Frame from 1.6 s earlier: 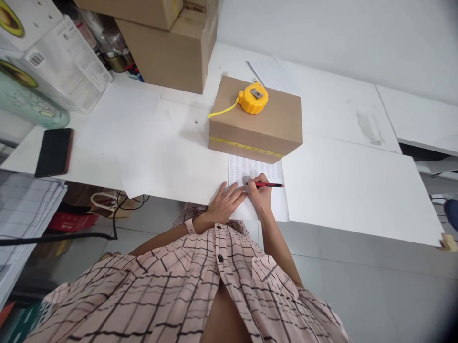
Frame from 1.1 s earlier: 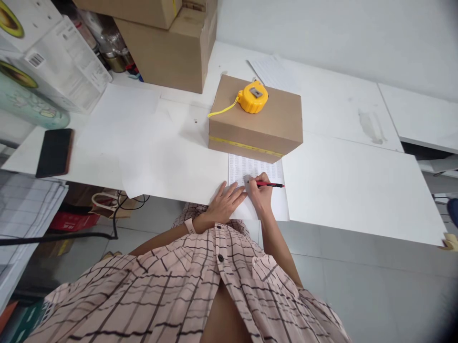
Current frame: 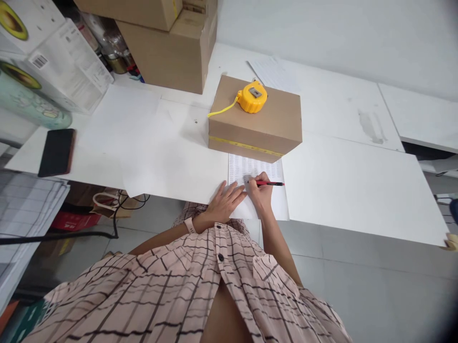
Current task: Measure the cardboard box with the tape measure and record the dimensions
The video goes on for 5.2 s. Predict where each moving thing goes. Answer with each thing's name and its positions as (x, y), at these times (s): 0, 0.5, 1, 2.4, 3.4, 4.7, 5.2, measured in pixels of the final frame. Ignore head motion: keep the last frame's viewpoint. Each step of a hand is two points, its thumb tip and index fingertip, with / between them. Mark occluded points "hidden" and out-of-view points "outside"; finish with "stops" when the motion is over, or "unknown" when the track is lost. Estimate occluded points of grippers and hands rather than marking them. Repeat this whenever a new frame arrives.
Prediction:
yellow tape measure: (252, 97) (252, 97) (252, 97) (252, 97) (252, 97) (277, 136) (252, 143)
left hand: (234, 209)/(246, 193) (236, 210)/(246, 193) (233, 209)/(245, 193) (235, 207)/(247, 194) (235, 208)/(246, 193) (288, 143)/(288, 130) (264, 153)/(267, 142)
right hand: (251, 180)/(257, 185) (253, 177)/(256, 181) (251, 179)/(255, 185) (251, 178)/(254, 184) (251, 178)/(255, 183) (299, 175)/(292, 165) (288, 134)/(280, 154)

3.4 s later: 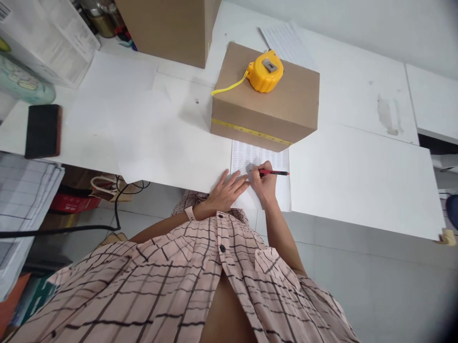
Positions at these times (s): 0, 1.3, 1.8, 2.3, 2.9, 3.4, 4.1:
yellow tape measure: (266, 72) (292, 120) (263, 129) (175, 38) (191, 53) (227, 154) (251, 159)
left hand: (236, 197)/(248, 183) (305, 129)/(305, 113) (278, 140)/(281, 127) (177, 8)/(184, 21) (195, 33)/(200, 39) (235, 155)/(242, 142) (264, 147)/(266, 152)
right hand: (255, 167)/(258, 173) (308, 165)/(301, 155) (307, 117)/(292, 142) (339, 77)/(333, 92) (304, 88)/(301, 106) (317, 38)/(301, 62) (282, 45)/(277, 66)

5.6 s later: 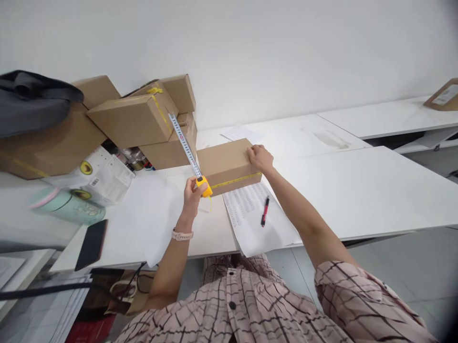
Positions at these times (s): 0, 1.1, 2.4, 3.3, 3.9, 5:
yellow tape measure: (204, 187) (247, 216) (263, 243) (192, 209) (233, 259) (220, 159)
left hand: (208, 184)/(201, 179) (254, 218)/(246, 206) (273, 251)/(260, 232) (187, 208)/(187, 202) (239, 276)/(238, 242) (224, 166)/(224, 153)
right hand: (250, 149)/(248, 151) (248, 133)/(251, 147) (242, 143)/(250, 152) (275, 159)/(265, 156) (283, 177)/(269, 169) (267, 207)/(267, 202)

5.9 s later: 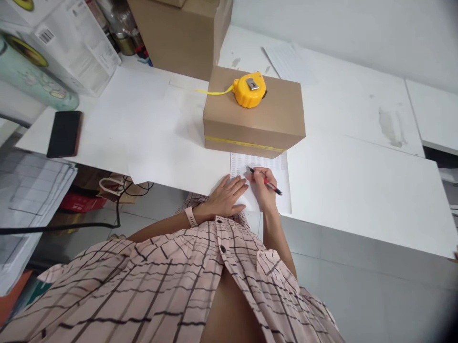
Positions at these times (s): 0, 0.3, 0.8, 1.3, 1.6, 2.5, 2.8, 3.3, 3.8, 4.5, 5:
red and black pen: (266, 181) (270, 179) (269, 176) (268, 176) (269, 175) (270, 175) (271, 175) (272, 174) (274, 175) (281, 172) (281, 172)
left hand: (246, 207)/(247, 186) (246, 207)/(247, 187) (246, 205)/(248, 188) (246, 205)/(248, 188) (246, 205)/(248, 188) (246, 205)/(247, 188) (246, 204)/(247, 187) (246, 204)/(247, 187) (246, 204)/(247, 187) (252, 169)/(257, 156) (260, 103)/(262, 76)
right hand: (256, 172)/(255, 172) (251, 171)/(255, 175) (251, 171)/(256, 179) (252, 171)/(257, 180) (252, 171)/(257, 179) (254, 172)/(258, 179) (254, 171)/(259, 179) (256, 170)/(260, 178) (255, 171)/(259, 179) (283, 180)/(281, 168) (278, 178)/(275, 172)

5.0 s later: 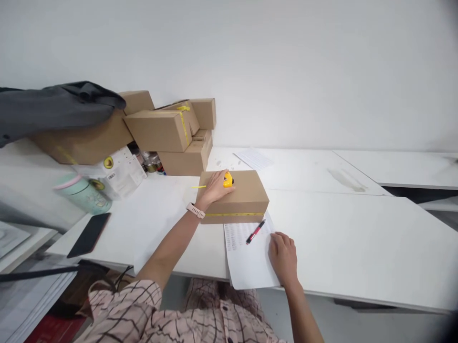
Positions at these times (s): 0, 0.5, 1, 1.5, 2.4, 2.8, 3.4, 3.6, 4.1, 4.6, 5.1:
yellow tape measure: (228, 180) (248, 235) (206, 199) (189, 182) (190, 177) stops
left hand: (234, 187)/(231, 173) (256, 243)/(254, 220) (210, 201)/(207, 184) (190, 177)/(187, 171) (191, 172)/(189, 167) (191, 172)/(190, 167) (193, 168)/(192, 163) (193, 169)/(193, 166) stops
right hand: (274, 242)/(270, 236) (262, 228)/(254, 238) (268, 181)/(272, 195) (256, 179)/(260, 184) (256, 179)/(256, 185) (255, 179)/(257, 185) (255, 179)/(257, 186) (254, 180)/(257, 187) (256, 177)/(248, 183) (254, 176)/(246, 182) (252, 177)/(255, 178)

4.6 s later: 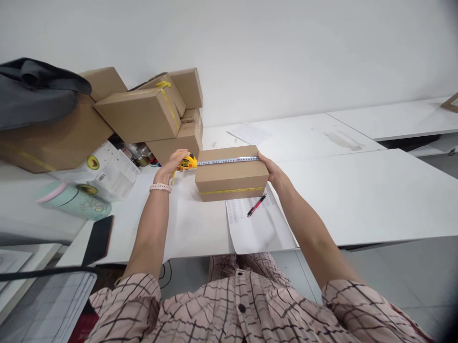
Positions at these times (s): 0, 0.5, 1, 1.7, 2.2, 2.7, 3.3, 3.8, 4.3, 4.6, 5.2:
yellow tape measure: (188, 162) (188, 162) (188, 162) (182, 167) (178, 170) (177, 170) (238, 204) (237, 197) (242, 203) (241, 202) (221, 204)
left hand: (191, 155)/(190, 152) (191, 154)/(189, 154) (190, 154)/(189, 154) (183, 159)/(183, 158) (180, 164)/(181, 162) (180, 167)/(179, 162) (235, 189)/(242, 193) (237, 182)/(243, 189) (241, 188)/(246, 193) (241, 187)/(245, 194) (223, 197)/(220, 190)
right hand: (256, 151)/(248, 159) (254, 153)/(257, 153) (254, 154)/(258, 159) (257, 159)/(255, 162) (256, 157)/(256, 158) (258, 152)/(259, 154) (236, 141)/(231, 142) (228, 147)/(226, 151) (229, 149)/(228, 153) (229, 150)/(228, 154) (238, 139)/(234, 139)

